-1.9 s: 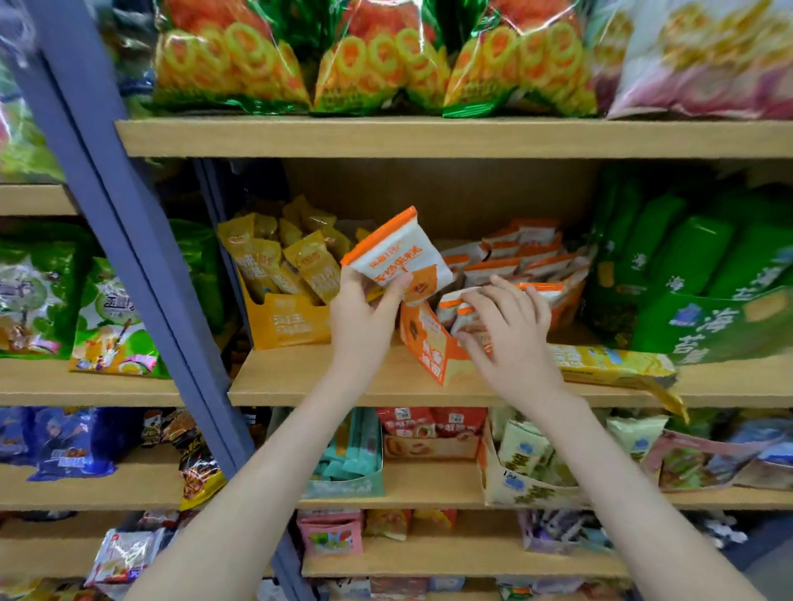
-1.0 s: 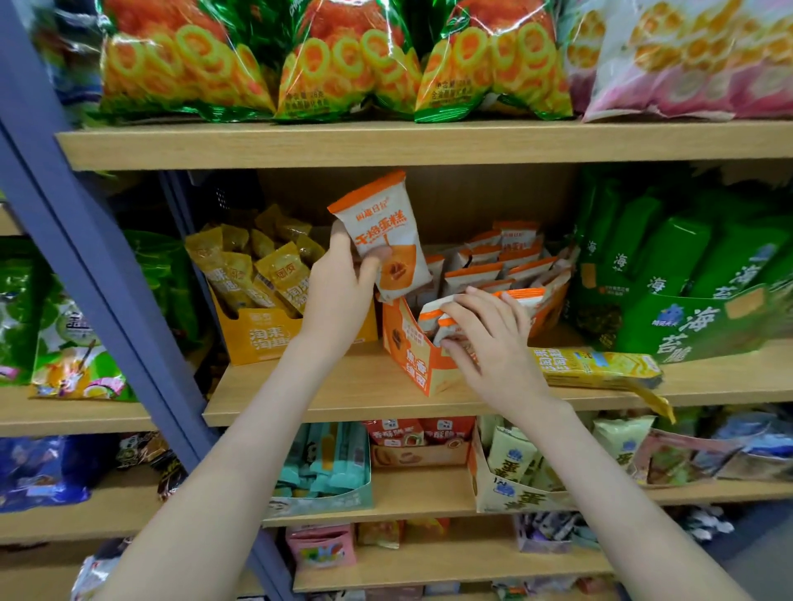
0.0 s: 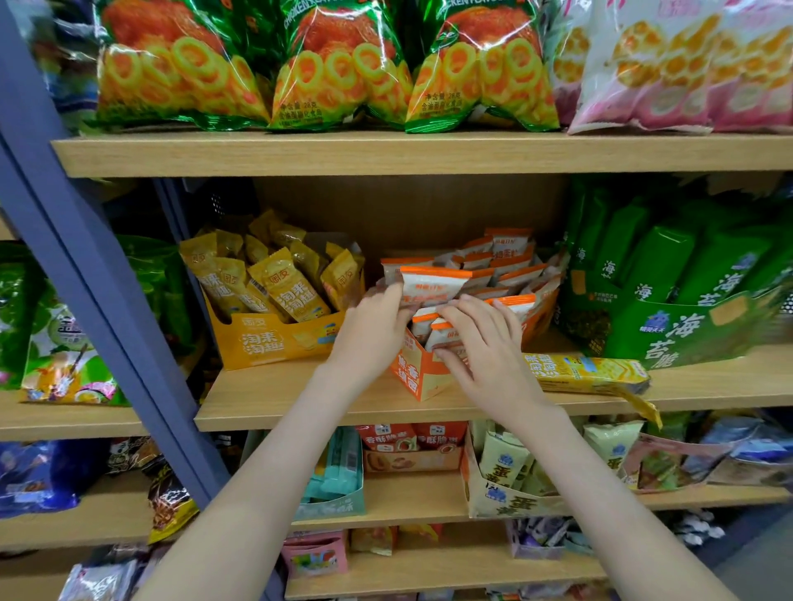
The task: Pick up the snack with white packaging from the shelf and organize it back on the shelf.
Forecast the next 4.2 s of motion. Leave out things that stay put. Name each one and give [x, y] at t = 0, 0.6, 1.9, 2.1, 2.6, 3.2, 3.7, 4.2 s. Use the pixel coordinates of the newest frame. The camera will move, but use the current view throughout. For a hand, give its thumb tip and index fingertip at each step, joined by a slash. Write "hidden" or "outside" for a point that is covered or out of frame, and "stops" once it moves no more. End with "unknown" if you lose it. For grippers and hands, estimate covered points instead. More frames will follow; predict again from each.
white and orange snack packet: [403, 270] [403, 270] [349, 268] [352, 385] [314, 573] [278, 556] [280, 582] [326, 561]
left hand: [411, 299]/[407, 285] [379, 292]/[382, 249] [317, 253]/[309, 236] [336, 348]/[343, 341] [318, 526]/[328, 521] [292, 515]/[282, 534] [274, 525]/[290, 546] [321, 519]/[331, 530]
right hand: [441, 347]/[443, 303] [423, 323]/[424, 287] [421, 332]/[428, 283] [401, 358]/[404, 304] [342, 515]/[343, 514] [309, 599]/[299, 553] [323, 573]/[328, 563] [357, 549]/[365, 567]

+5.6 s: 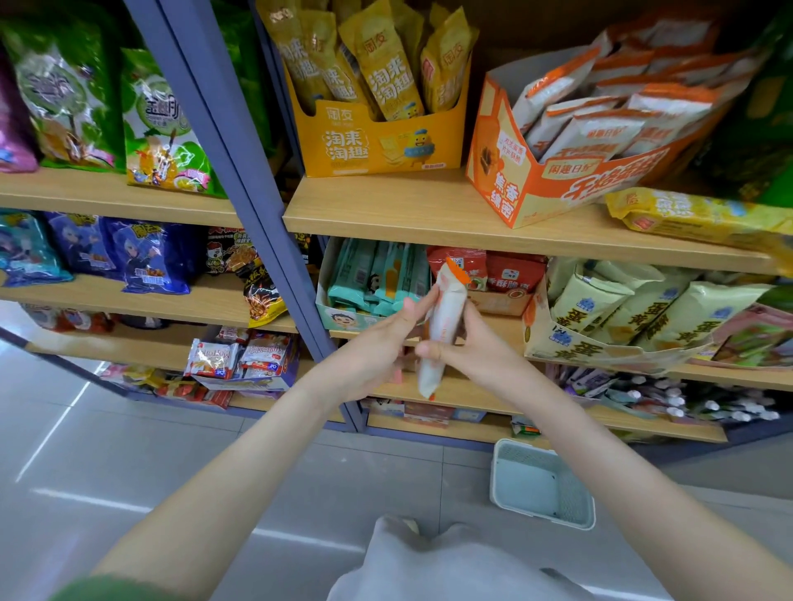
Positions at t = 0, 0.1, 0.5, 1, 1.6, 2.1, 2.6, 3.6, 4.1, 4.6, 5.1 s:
white and orange snack packet: [441, 327] [452, 313] [463, 216] [478, 28] [525, 23] [580, 29] [534, 44] stops
white and orange snack packet: hidden hidden hidden hidden hidden hidden hidden [588, 140] [621, 112] [665, 121] [581, 334]
left hand: [425, 298]/[449, 285] [434, 296]/[442, 264] [451, 227]/[456, 192] [475, 60]/[466, 15] [521, 50]/[507, 26] [586, 64]/outside [558, 130]/[550, 99] [592, 118]/[586, 17] [598, 121]/[552, 69] [625, 163]/[615, 85] [569, 344]/[571, 316]
right hand: [410, 344]/[429, 286] [430, 322]/[436, 280] [470, 244]/[477, 188] [551, 159]/[553, 92] [577, 167]/[548, 102] [584, 148]/[625, 60] [608, 158]/[625, 110] [613, 175]/[598, 111] [651, 118]/[638, 78] [715, 127]/[692, 104] [600, 323]/[589, 301]

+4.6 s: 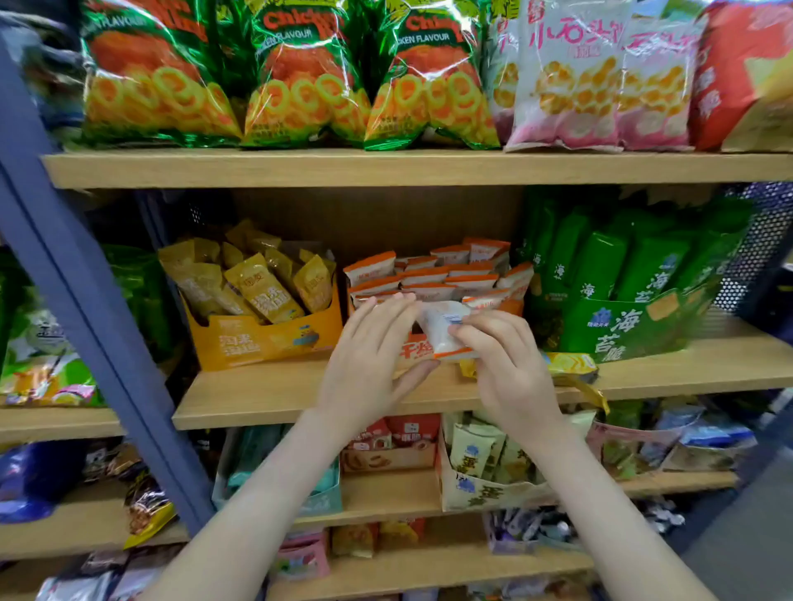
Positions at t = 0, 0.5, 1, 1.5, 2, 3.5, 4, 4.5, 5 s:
white and orange snack packet: [446, 330] [446, 496] [420, 599] [354, 539] [342, 560] [378, 523] [425, 379] [460, 304] [423, 317]
left hand: [438, 353]/[419, 302] [445, 504]/[443, 475] outside/[401, 577] [374, 513]/[365, 525] [354, 516]/[346, 538] [379, 536]/[385, 487] [404, 389]/[407, 347] [395, 306]/[392, 294] [400, 272]/[396, 283]
right hand: [475, 331]/[458, 319] [451, 484]/[443, 463] [447, 541]/[446, 557] outside/[384, 572] [395, 570]/[409, 577] [376, 532]/[373, 496] [443, 381]/[440, 352] [486, 311]/[481, 287] [425, 334]/[428, 295]

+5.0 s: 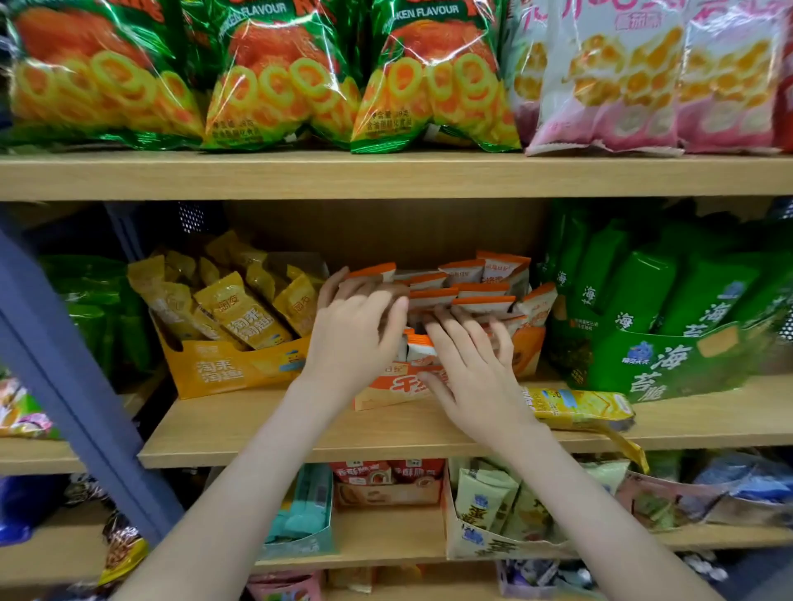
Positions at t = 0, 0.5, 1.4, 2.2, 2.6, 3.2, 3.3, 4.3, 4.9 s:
white and orange snack packet: [424, 349] [438, 348] [438, 357] stops
white and orange snack packet: hidden hidden [330, 283] outside outside outside outside outside [434, 553]
left hand: [396, 297]/[394, 307] [413, 312]/[407, 290] [206, 241]/[232, 226] [335, 570]/[335, 529] outside [274, 584]/[298, 561] [266, 589]/[297, 562] outside/[380, 541] [442, 555]/[429, 513]
right hand: [427, 366]/[432, 321] [458, 362]/[436, 324] [468, 366]/[438, 329] [348, 581]/outside outside outside outside outside/[388, 542] [427, 577]/[421, 522]

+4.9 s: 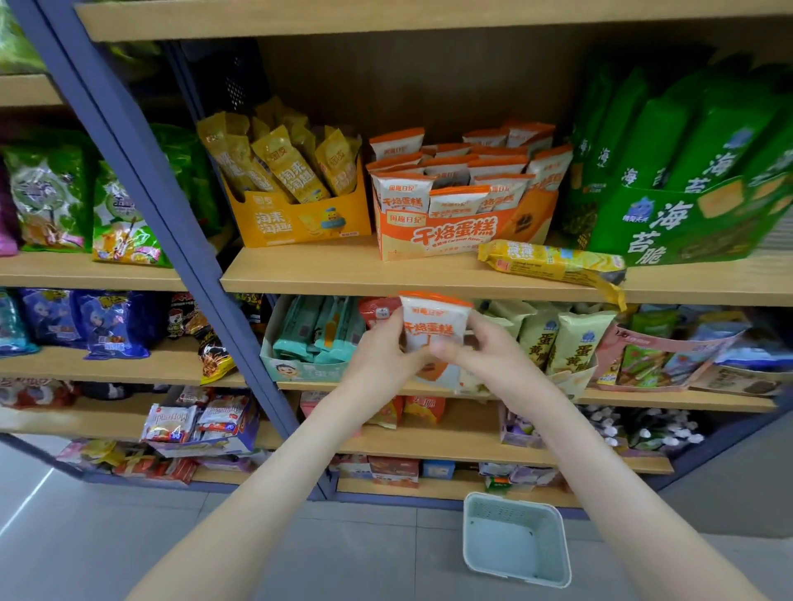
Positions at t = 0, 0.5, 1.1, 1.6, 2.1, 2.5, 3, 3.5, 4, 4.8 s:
white and orange snack packet: [434, 337] [503, 144] [466, 175] [442, 150] hidden hidden hidden hidden hidden hidden
white and orange snack packet: hidden hidden hidden hidden hidden [443, 137] [383, 118] [375, 260] [349, 414] [326, 390]
left hand: [439, 340]/[433, 317] [420, 204]/[408, 170] [428, 203]/[409, 175] [404, 171]/[412, 163] [439, 158]/[440, 150] [415, 123]/[419, 128] [307, 87]/[317, 80] [354, 211]/[364, 212] [364, 399]/[348, 393] [325, 367]/[326, 358]
right hand: [425, 340]/[425, 315] [509, 152]/[526, 113] [462, 182]/[455, 157] [433, 213]/[441, 180] [439, 218]/[445, 180] [439, 219]/[443, 183] [439, 214]/[446, 183] [410, 237]/[402, 195] [374, 368]/[367, 372] [342, 418]/[345, 411]

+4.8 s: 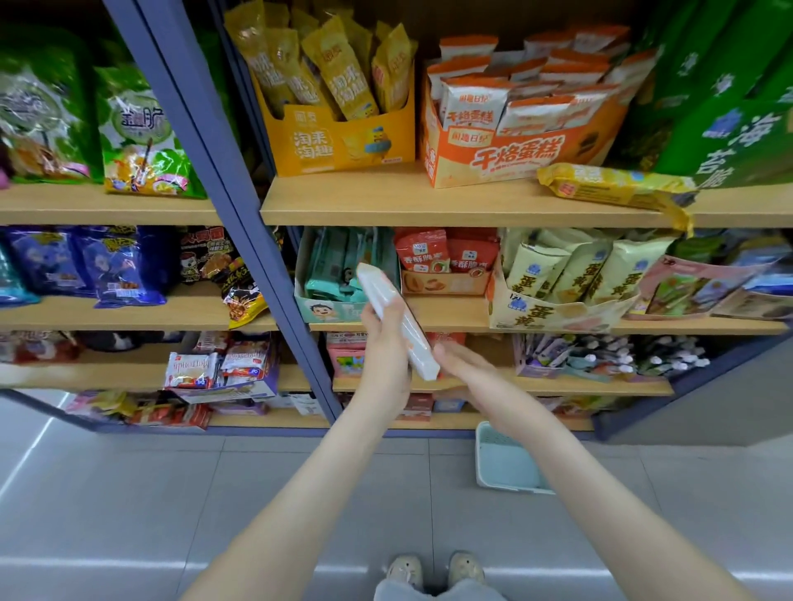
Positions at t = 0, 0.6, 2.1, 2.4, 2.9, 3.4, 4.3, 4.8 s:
white and orange snack packet: [398, 322] [410, 312] [503, 209] [485, 44] [495, 22] [500, 25] [480, 43] hidden
left hand: [397, 299]/[390, 292] [378, 308]/[397, 293] [492, 200]/[476, 119] [464, 45]/outside [469, 39]/outside [476, 31]/outside [490, 24]/[501, 10] [526, 59]/[524, 51]
right hand: [427, 347]/[416, 343] [452, 350]/[451, 320] [499, 250]/[499, 192] [491, 158]/[522, 37] [524, 153]/[530, 94] [522, 152]/[525, 101] [498, 149]/[511, 83] [503, 167]/[519, 91]

